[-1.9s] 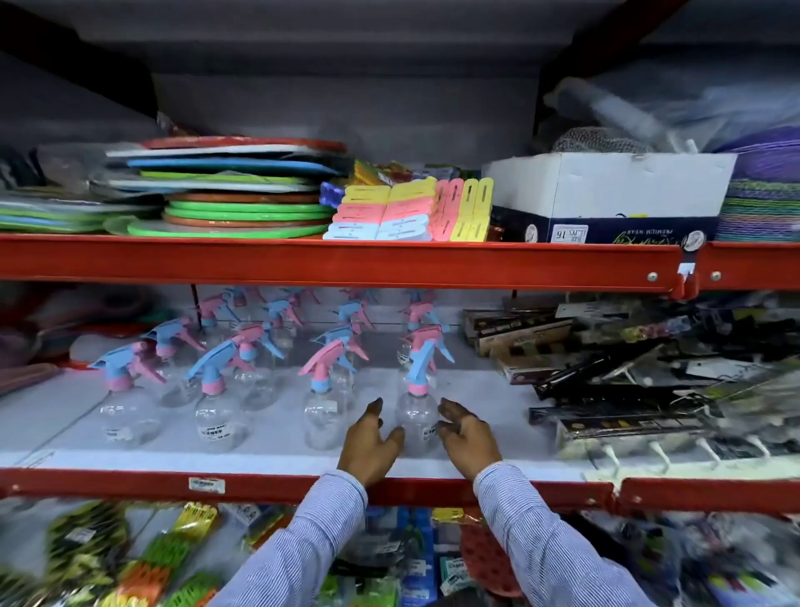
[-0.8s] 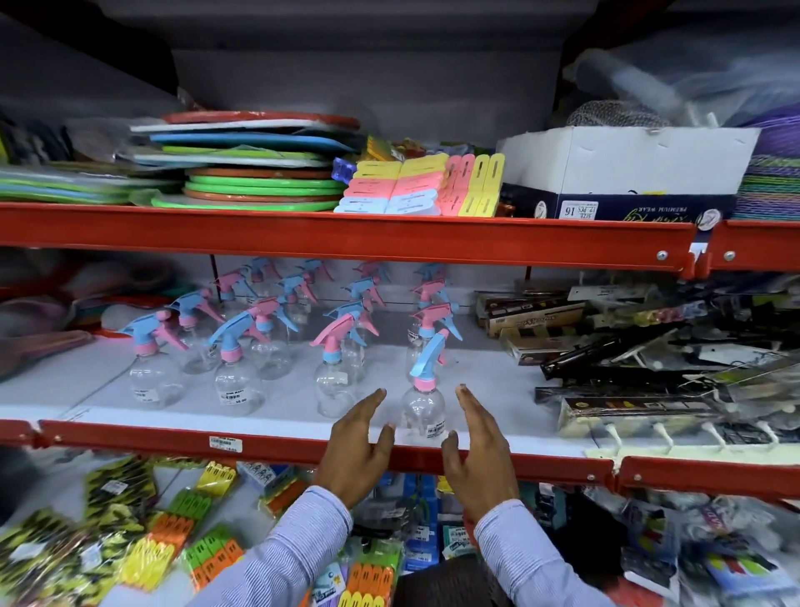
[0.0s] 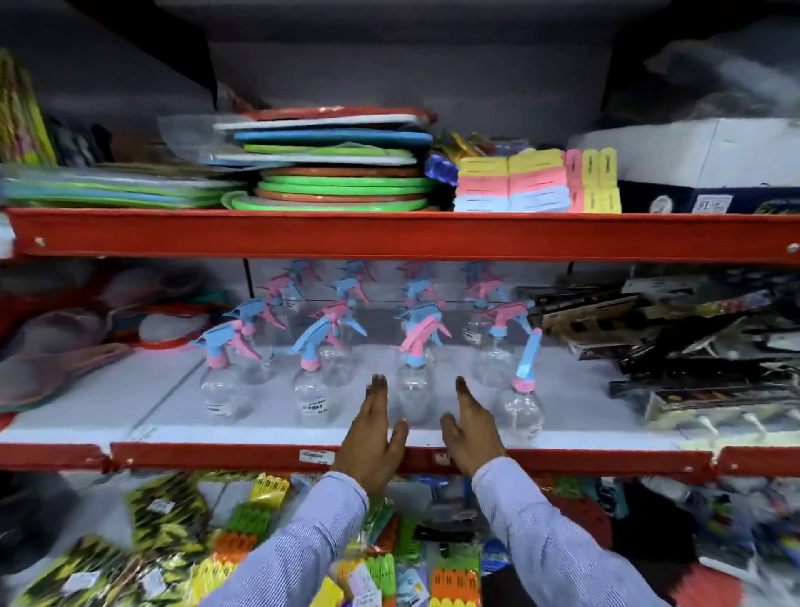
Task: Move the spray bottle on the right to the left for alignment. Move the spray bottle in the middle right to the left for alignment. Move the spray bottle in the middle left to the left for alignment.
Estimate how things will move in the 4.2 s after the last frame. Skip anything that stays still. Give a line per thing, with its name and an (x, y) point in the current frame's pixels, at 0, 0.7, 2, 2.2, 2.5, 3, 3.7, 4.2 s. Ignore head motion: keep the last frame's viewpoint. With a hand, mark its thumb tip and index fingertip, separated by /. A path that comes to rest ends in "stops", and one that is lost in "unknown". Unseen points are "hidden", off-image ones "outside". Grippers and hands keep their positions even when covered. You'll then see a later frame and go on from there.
clear spray bottle with pink head: (415, 374) (416, 385) (420, 398) stops
clear spray bottle with blue head: (312, 377) (312, 377) (312, 377) (312, 377) (312, 377) (310, 391) stops
left hand: (404, 418)/(384, 375) (399, 420)/(404, 393) (293, 434)/(269, 384) (290, 424)/(272, 377) (289, 416)/(286, 378) (282, 428)/(289, 392) (223, 448)/(213, 398) (194, 422)/(185, 382)
right hand: (446, 414)/(460, 378) (443, 420)/(435, 389) (323, 435)/(332, 384) (319, 417)/(343, 375) (330, 411)/(339, 381) (334, 423)/(337, 394) (282, 451)/(282, 397) (228, 415)/(253, 376)

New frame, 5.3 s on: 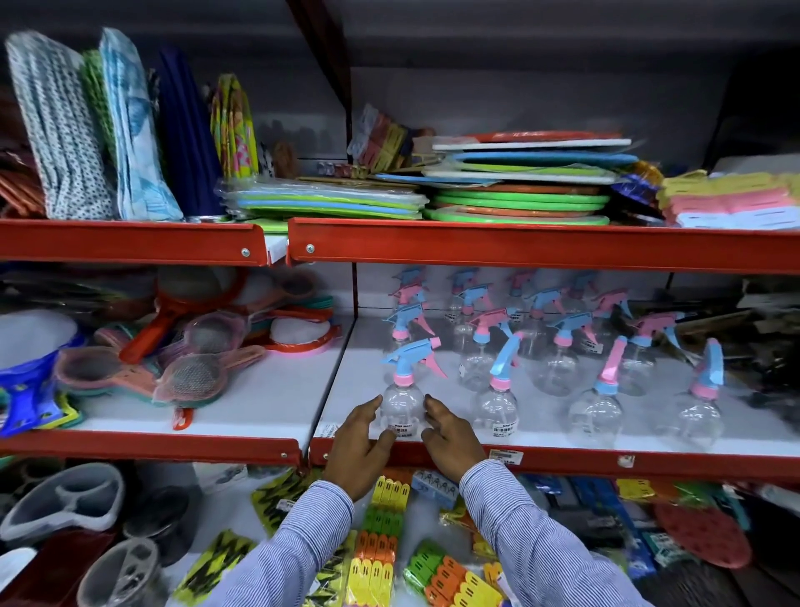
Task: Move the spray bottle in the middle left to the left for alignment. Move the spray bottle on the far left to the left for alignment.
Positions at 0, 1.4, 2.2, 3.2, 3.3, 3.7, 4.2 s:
left hand: (390, 429)/(383, 394) (482, 431)/(476, 400) (496, 438)/(478, 400) (563, 451)/(559, 413) (582, 451)/(575, 411) (621, 452)/(597, 415) (621, 446)/(587, 405)
right hand: (424, 431)/(425, 396) (522, 420)/(521, 390) (526, 436)/(516, 410) (632, 445)/(624, 432) (650, 440)/(644, 424) (623, 438)/(609, 399) (637, 439)/(622, 407)

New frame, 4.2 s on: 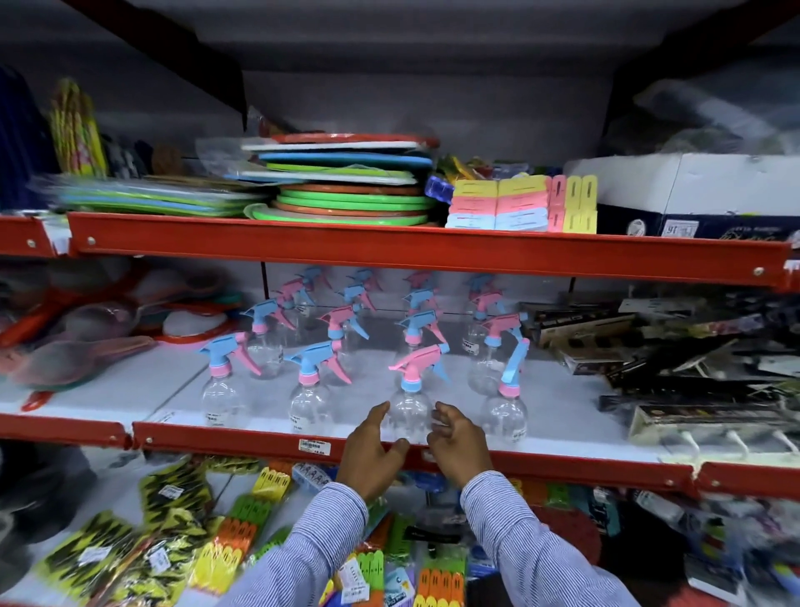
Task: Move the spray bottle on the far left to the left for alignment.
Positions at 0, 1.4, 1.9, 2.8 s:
left hand: (404, 439)/(390, 399) (430, 435)/(435, 403) (499, 439)/(488, 408) (507, 435)/(488, 396)
right hand: (435, 434)/(436, 404) (499, 448)/(489, 433) (520, 433)/(517, 395) (534, 436)/(529, 416)

